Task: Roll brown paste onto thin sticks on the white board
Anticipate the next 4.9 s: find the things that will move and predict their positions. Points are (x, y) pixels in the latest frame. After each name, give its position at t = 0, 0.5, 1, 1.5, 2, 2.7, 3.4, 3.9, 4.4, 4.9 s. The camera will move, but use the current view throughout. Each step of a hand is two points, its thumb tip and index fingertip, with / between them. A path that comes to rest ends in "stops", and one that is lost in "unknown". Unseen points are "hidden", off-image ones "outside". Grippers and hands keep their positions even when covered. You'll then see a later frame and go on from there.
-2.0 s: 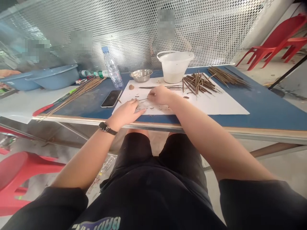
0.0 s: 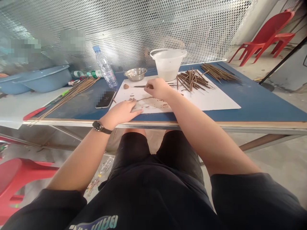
thin stick coated with brown paste: (144, 98) (145, 99) (146, 99) (152, 98) stops
left hand: (142, 110)/(138, 104) (146, 112)/(141, 104) (148, 113)/(142, 104) (152, 113)/(143, 104) (151, 113)/(142, 98) (152, 117)/(141, 102) (153, 110)/(144, 98) (153, 107)/(144, 96) (154, 108)/(146, 96) (153, 110)/(147, 101)
right hand: (146, 88)/(146, 91) (146, 89)/(146, 92) (146, 89)/(146, 92) (154, 75)/(156, 79) (155, 76)/(157, 81) (151, 81)/(155, 83) (150, 83)/(154, 84) (150, 83)/(154, 85) (149, 83)/(152, 86) (148, 83)/(152, 86)

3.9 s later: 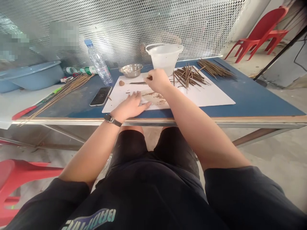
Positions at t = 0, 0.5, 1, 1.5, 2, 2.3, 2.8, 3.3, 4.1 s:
thin stick coated with brown paste: (149, 94) (149, 95) (149, 95) (150, 95) (141, 97) (151, 96) (151, 97) (147, 98) (145, 99)
left hand: (150, 104)/(140, 93) (150, 105)/(142, 93) (150, 107)/(144, 98) (147, 105)/(145, 96) (135, 103)/(135, 98) (132, 105)/(136, 96) (133, 103)/(136, 97) (130, 102)/(131, 89) (127, 101)/(129, 87)
right hand: (146, 79)/(150, 81) (145, 80)/(148, 82) (144, 80)/(148, 83) (145, 80)/(148, 84) (141, 94)/(140, 92) (133, 104)/(139, 96) (133, 107)/(140, 98) (126, 110)/(136, 100) (126, 114)/(135, 101)

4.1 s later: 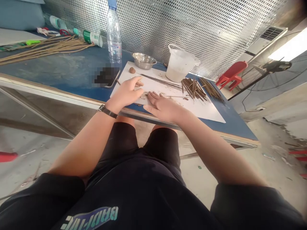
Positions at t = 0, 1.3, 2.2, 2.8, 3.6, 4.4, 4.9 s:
thin stick coated with brown paste: (161, 96) (164, 94) (150, 90) (149, 87) hidden (154, 92) (168, 94)
left hand: (140, 92)/(144, 78) (140, 93)/(142, 80) (145, 89)/(145, 91) (147, 88)/(144, 89) (141, 81)/(141, 84) (143, 75)/(138, 79) (160, 108)/(156, 95)
right hand: (141, 105)/(145, 94) (138, 99)/(143, 91) (150, 85)/(149, 88) (150, 91)/(147, 89) (151, 89)/(147, 89) (163, 80)/(158, 82) (185, 83)/(182, 83)

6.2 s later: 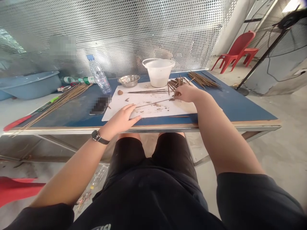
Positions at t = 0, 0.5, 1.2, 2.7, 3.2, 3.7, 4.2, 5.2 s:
thin stick coated with brown paste: (152, 103) (144, 106) (145, 108) stops
left hand: (141, 116)/(137, 105) (133, 121)/(127, 114) (134, 123)/(127, 108) (135, 120)/(130, 107) (137, 119)/(129, 106) (137, 120)/(129, 108) (137, 120)/(129, 109) (139, 118)/(132, 108)
right hand: (175, 97)/(175, 99) (165, 102)/(164, 103) (165, 96)/(170, 98) stops

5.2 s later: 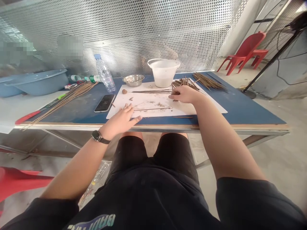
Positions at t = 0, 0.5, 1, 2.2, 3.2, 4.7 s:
left hand: (142, 117)/(135, 107) (140, 114)/(134, 106) (138, 114)/(132, 106) (134, 117)/(128, 108) (137, 118)/(130, 108) (140, 112)/(132, 105)

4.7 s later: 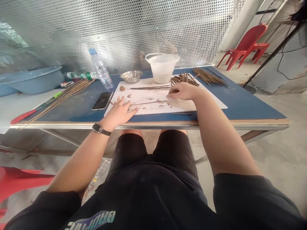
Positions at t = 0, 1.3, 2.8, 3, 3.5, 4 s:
left hand: (138, 109)/(130, 102) (144, 111)/(133, 99) (141, 113)/(133, 102) (133, 111)/(129, 100) (134, 114)/(129, 101) (137, 113)/(129, 102)

